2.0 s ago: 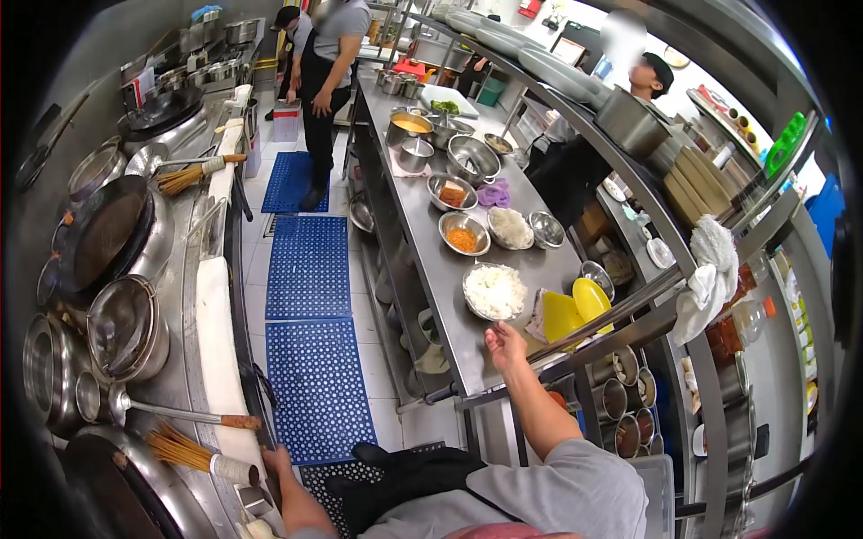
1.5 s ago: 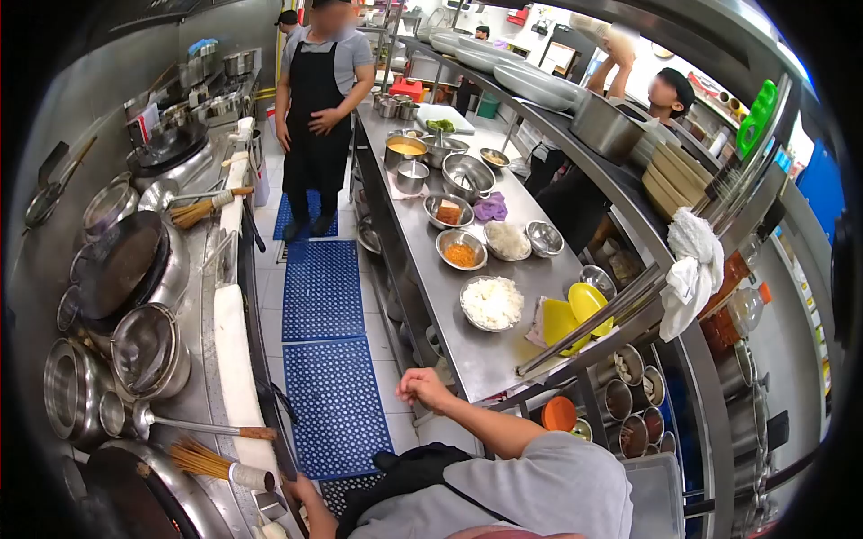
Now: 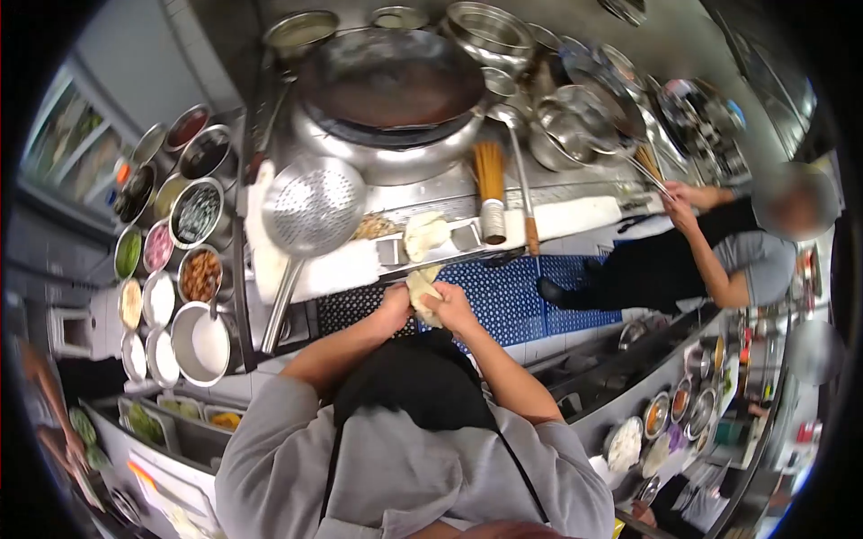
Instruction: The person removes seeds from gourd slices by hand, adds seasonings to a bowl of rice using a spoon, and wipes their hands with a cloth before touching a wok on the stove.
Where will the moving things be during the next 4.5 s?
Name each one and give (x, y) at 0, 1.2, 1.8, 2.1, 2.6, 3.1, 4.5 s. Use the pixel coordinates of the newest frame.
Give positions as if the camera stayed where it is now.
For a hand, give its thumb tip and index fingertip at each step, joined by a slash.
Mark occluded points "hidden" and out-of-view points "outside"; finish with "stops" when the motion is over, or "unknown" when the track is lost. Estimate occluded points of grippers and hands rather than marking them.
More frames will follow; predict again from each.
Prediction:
left hand: (417, 284)/(427, 284) (277, 319)/(272, 284) (450, 262)/(443, 214) (592, 369)/(617, 324) (635, 357)/(640, 343) (634, 417)/(659, 413) (397, 314)/(397, 306)
right hand: (425, 294)/(423, 291) (481, 358)/(482, 361) (486, 296)/(483, 286) (612, 334)/(596, 296) (623, 375)/(637, 340) (645, 385)/(636, 354) (411, 309)/(407, 304)

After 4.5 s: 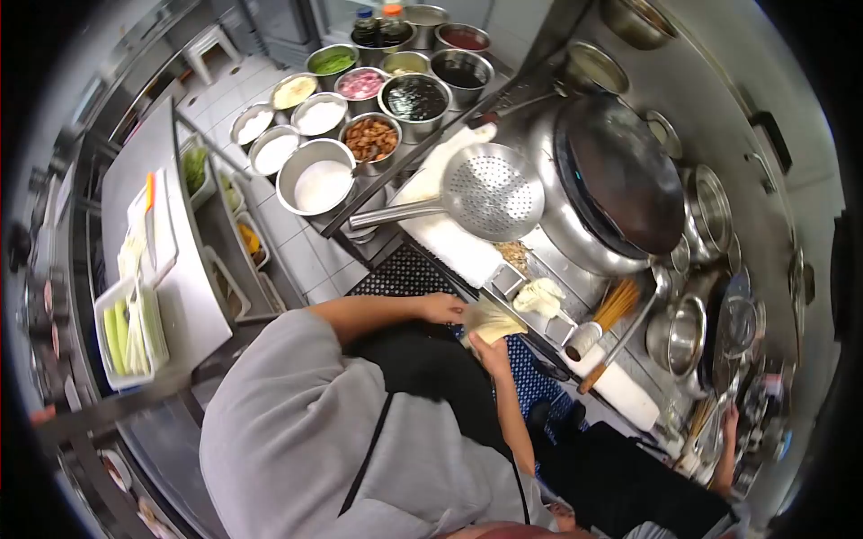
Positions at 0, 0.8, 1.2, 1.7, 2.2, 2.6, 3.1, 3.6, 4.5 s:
long pale yellow wiping cloth: (491, 323) (485, 329) (496, 323) (496, 323) (497, 322) (498, 320) (498, 319) (493, 357) (504, 325)
left hand: (460, 323)/(464, 317) (472, 348)/(478, 331) (375, 327)/(378, 328) (581, 254)/(591, 273) (579, 232)/(581, 220) (539, 248)/(559, 258) (474, 317)/(477, 323) (498, 350)/(504, 370) (561, 334)/(561, 335)
right hand: (474, 332)/(474, 325) (491, 317)/(471, 308) (462, 408)/(455, 417) (489, 377)/(485, 380) (494, 319)/(514, 289) (539, 307)/(544, 288) (499, 320)/(505, 320) (492, 347)/(496, 346) (504, 403)/(504, 400)

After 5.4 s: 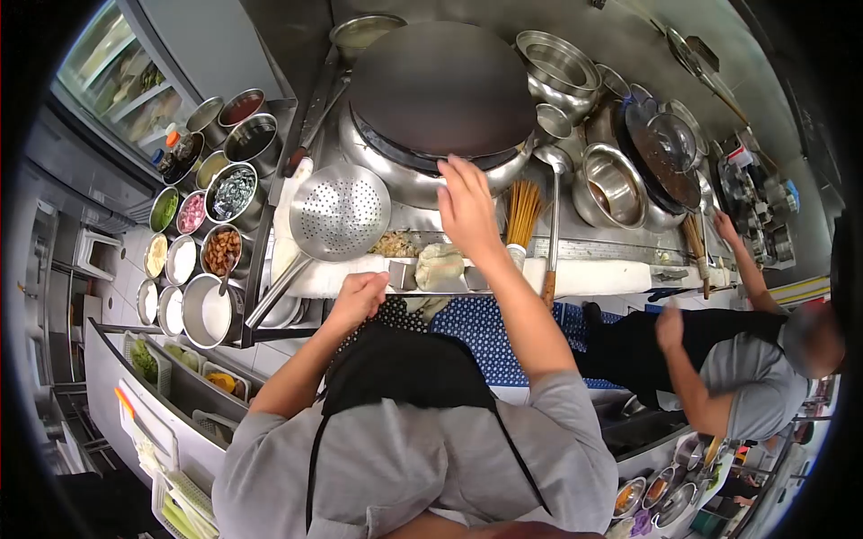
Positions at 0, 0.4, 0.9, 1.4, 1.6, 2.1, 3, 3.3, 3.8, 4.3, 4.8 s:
long pale yellow wiping cloth: (431, 309) (431, 309) hidden hidden hidden (420, 304) (421, 329) (419, 332) (429, 305) (429, 305) (429, 321)
left hand: (386, 275)/(383, 300) (366, 306)/(369, 322) (385, 257)/(415, 254) (430, 302)/(429, 303) (418, 310)/(422, 311) (378, 332)/(370, 354) (413, 337)/(422, 338) (400, 357)/(396, 358) (441, 263)/(445, 256) (471, 257)/(468, 252) (429, 310)/(434, 309)
right hand: (443, 188)/(444, 169) (414, 158)/(417, 158) (357, 284)/(354, 244) (437, 286)/(415, 254) (424, 299)/(395, 282) (427, 296)/(434, 289) (409, 315)/(413, 302) (444, 342)/(453, 333) (469, 398)/(475, 399) (469, 321)/(470, 315) (421, 308)/(415, 317)

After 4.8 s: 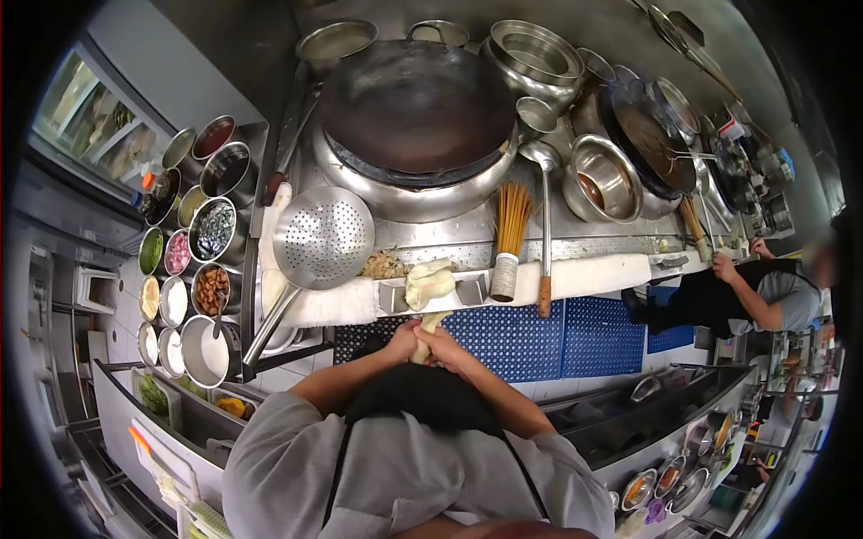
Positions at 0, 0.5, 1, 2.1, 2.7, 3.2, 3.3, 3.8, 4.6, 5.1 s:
long pale yellow wiping cloth: (426, 336) (451, 338) (422, 318) (422, 318) (422, 318) (422, 318) (422, 318) (422, 318) (443, 322) (449, 326)
large black wok: (417, 108) (417, 108) (418, 102) (425, 109) (413, 108) (412, 113) (413, 112) (408, 116) (399, 111) (399, 111)
left hand: (424, 325)/(430, 323) (385, 357)/(374, 352) (439, 179)/(419, 183) (357, 174)/(345, 178) (411, 179)/(395, 181) (447, 179)/(427, 183) (447, 178)/(429, 182) (428, 194)/(429, 176) (420, 203)/(425, 174) (419, 218)/(423, 179)
right hand: (415, 327)/(411, 335) (465, 353)/(476, 358) (480, 376)/(478, 372) (473, 374)/(476, 379) (466, 365)/(471, 367) (475, 374)/(476, 380) (476, 377)/(478, 382) (456, 339)/(461, 338) (439, 346)/(452, 339) (451, 358)/(460, 355)

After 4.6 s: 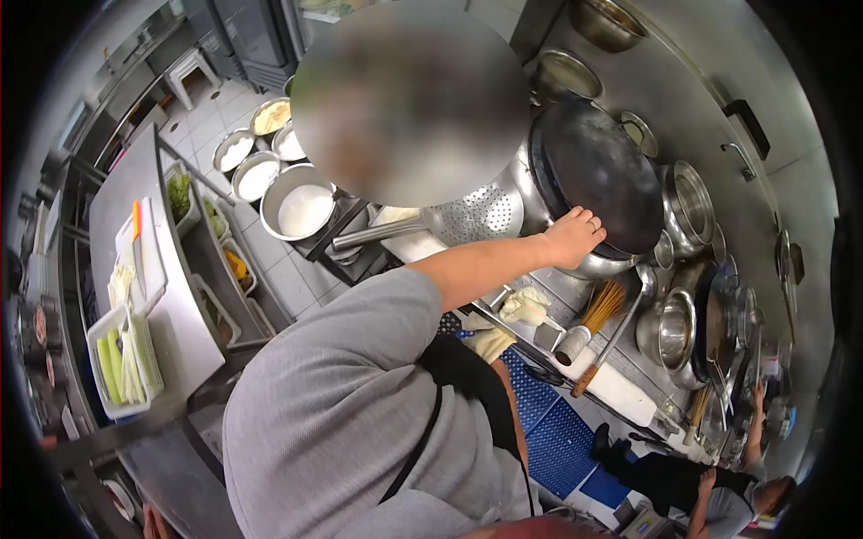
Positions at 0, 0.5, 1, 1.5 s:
left hand: (580, 248)/(599, 233) (576, 258)/(604, 236) (516, 342)/(514, 355) (560, 313)/(572, 307)
right hand: (481, 360)/(489, 362) (472, 376)/(476, 379) (507, 345)/(503, 337) (471, 386)/(474, 388)

